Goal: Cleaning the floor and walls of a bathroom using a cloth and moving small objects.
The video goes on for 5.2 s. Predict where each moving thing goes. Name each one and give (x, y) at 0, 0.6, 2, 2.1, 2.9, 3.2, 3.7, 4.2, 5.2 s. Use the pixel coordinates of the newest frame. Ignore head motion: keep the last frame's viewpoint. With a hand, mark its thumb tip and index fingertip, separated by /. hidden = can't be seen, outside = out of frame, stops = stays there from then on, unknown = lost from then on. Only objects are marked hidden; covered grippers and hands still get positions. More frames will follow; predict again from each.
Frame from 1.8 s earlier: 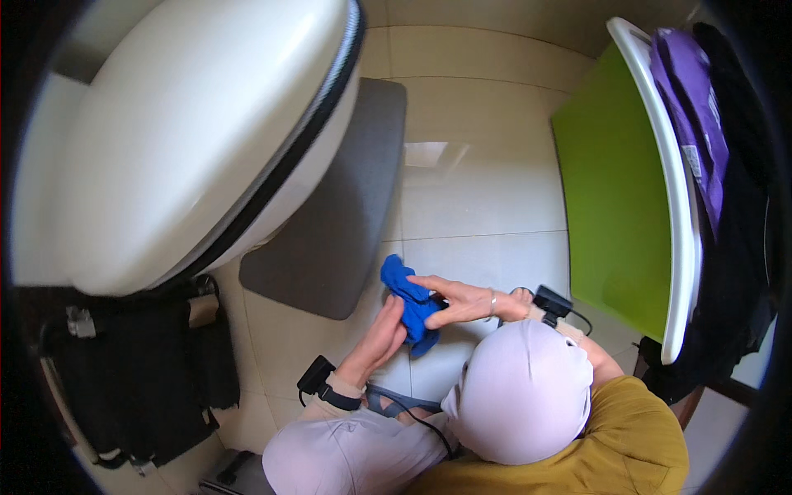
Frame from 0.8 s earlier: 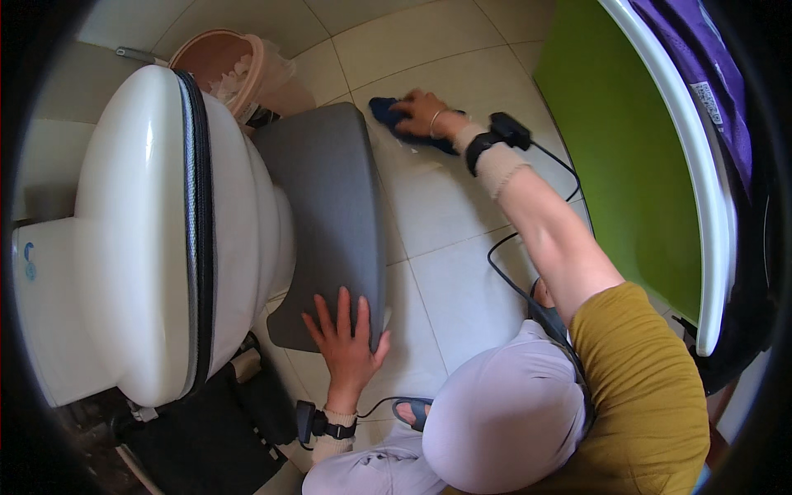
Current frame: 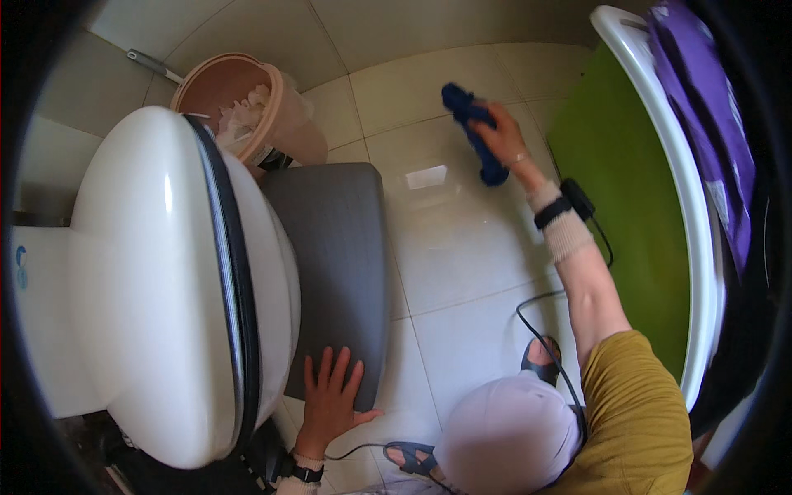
blue cloth: (474, 127) (417, 147) (498, 228) (489, 238) (493, 120) (518, 96) (540, 191) (508, 327) (451, 369)
left hand: (381, 410)/(358, 366) (365, 410)/(357, 382) (369, 406)/(362, 359) (372, 404)/(365, 357) (367, 411)/(355, 377) (370, 414)/(360, 376) (374, 408)/(367, 359) (380, 393)/(370, 350) (371, 380)/(367, 362)
right hand: (472, 125)/(472, 108) (417, 166)/(409, 152) (492, 252)/(494, 229) (497, 247)/(491, 228) (484, 138)/(500, 111) (503, 111)/(520, 92) (525, 212)/(538, 188) (517, 317)/(504, 300) (473, 375)/(448, 366)

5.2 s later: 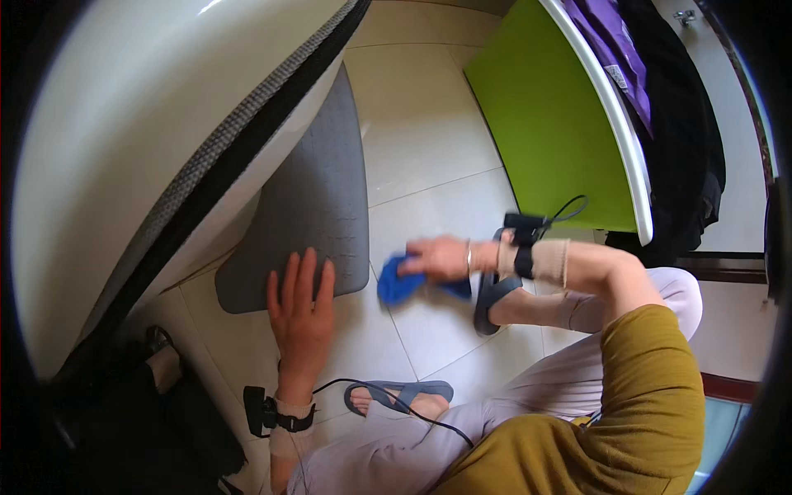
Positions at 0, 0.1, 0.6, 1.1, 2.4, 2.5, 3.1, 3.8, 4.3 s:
blue cloth: (406, 280) (408, 226) (497, 180) (461, 273) (399, 263) (404, 278) (389, 301) (320, 308) (329, 320)
left hand: (328, 298)/(329, 260) (325, 300)/(323, 260) (315, 292)/(319, 247) (318, 299)/(308, 248) (314, 300)/(305, 256) (315, 300)/(307, 257) (347, 280)/(331, 253) (177, 482)/(159, 490) unknown
right hand: (430, 282)/(402, 277) (436, 231)/(410, 222) (506, 198)/(500, 180) (458, 266)/(440, 254) (422, 271)/(404, 264) (424, 285)/(405, 280) (414, 300)/(384, 297) (346, 306)/(316, 298) (355, 319)/(331, 317)

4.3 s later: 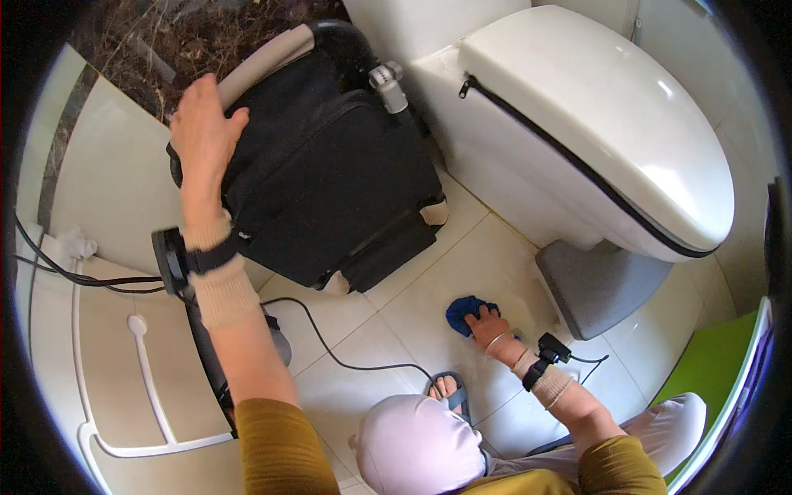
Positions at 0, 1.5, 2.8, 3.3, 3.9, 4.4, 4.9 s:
folded black stroller: (316, 161) (295, 212) (531, 467) (646, 385) (738, 223) (750, 224) (749, 263)
left hand: (239, 109)/(210, 76) (228, 156)/(221, 129) unknown
right hand: (475, 334)/(468, 317) (564, 359)/(560, 351) outside unknown

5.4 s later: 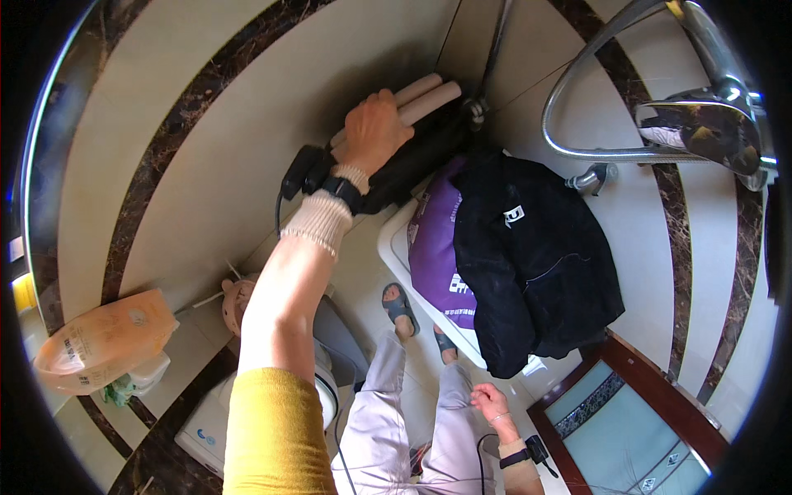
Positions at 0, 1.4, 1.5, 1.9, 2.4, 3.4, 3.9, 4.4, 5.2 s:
blue cloth: (366, 386) (366, 386) (366, 386) (366, 386) (366, 386) (329, 397) (290, 385) (254, 353) (299, 386)
left hand: (404, 128)/(388, 107) (464, 483)/(461, 481) (466, 486)/(466, 487) (465, 480)/(467, 481) (352, 411)/(349, 409) (337, 392)/(321, 399) (296, 388)/(285, 392) (263, 365)/(256, 361) (299, 383)/(299, 383)
right hand: (476, 391)/(474, 387) (530, 420)/(529, 416) (523, 424)/(522, 421) (508, 418)/(511, 408) (380, 399)/(375, 400) (345, 384)/(332, 383) (354, 381)/(340, 374) stops

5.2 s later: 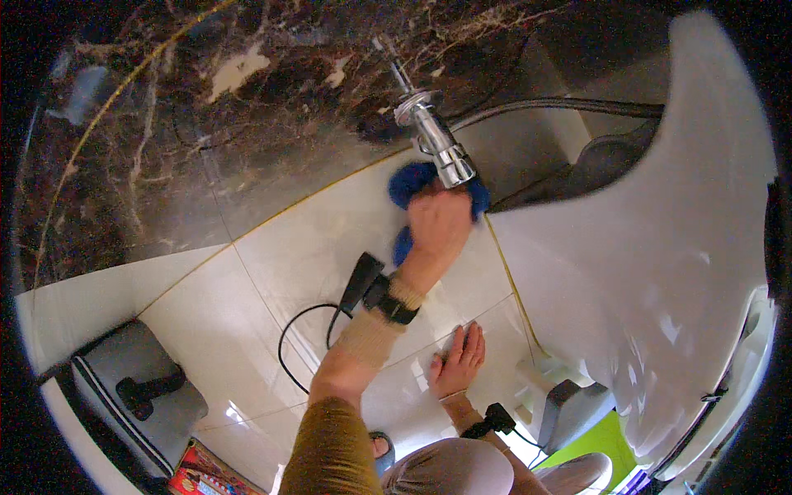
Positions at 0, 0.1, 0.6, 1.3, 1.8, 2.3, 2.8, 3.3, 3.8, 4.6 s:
blue cloth: (427, 192) (503, 169) (581, 133) (574, 133) (501, 162) (338, 308) (435, 233) (331, 208) (236, 327) (339, 395)
left hand: (458, 208)/(453, 204) (497, 185)/(486, 182) (562, 138)/(567, 134) (557, 133)/(558, 130) (475, 191)/(475, 176) (358, 319)/(350, 314) (458, 273)/(463, 244) (347, 219)/(348, 198) (234, 307)/(224, 308) (351, 394)/(347, 379)
right hand: (437, 354)/(462, 328) (437, 352)/(462, 326) (446, 354)/(470, 329) (442, 353)/(464, 332) (451, 349)/(475, 325) (440, 337)/(465, 313) (438, 336)/(463, 312) (440, 334)/(463, 312) stops

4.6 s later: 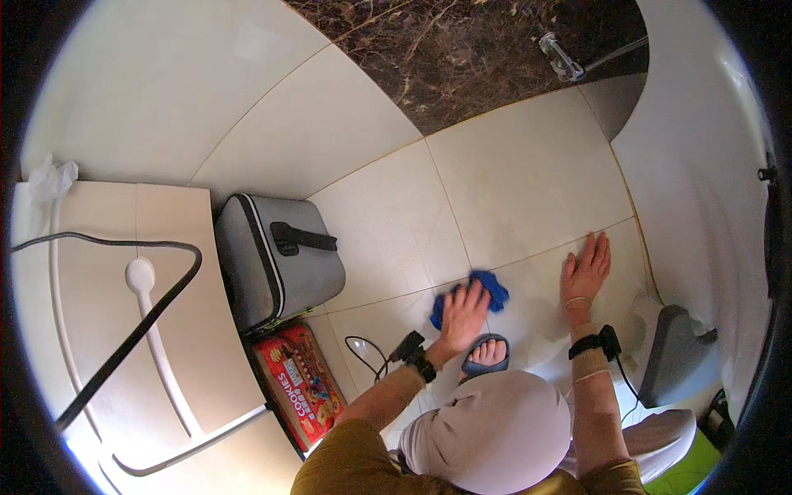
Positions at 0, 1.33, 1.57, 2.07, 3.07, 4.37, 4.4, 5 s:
blue cloth: (474, 297) (463, 135) (359, 181) (530, 116) (554, 237) (434, 157) (433, 160) (450, 172)
left hand: (482, 308)/(483, 291) (468, 147)/(464, 142) (388, 186)/(383, 178) (540, 132)/(540, 120) (560, 264)/(577, 244) (437, 178)/(433, 158) (436, 177)/(430, 158) (446, 185)/(444, 170)
right hand: (573, 254)/(593, 233) (573, 261)/(593, 239) (577, 260)/(596, 237) (574, 261)/(592, 239) (594, 266)/(606, 254) (593, 278)/(600, 266) (592, 279)/(599, 267) (565, 258)/(567, 246)

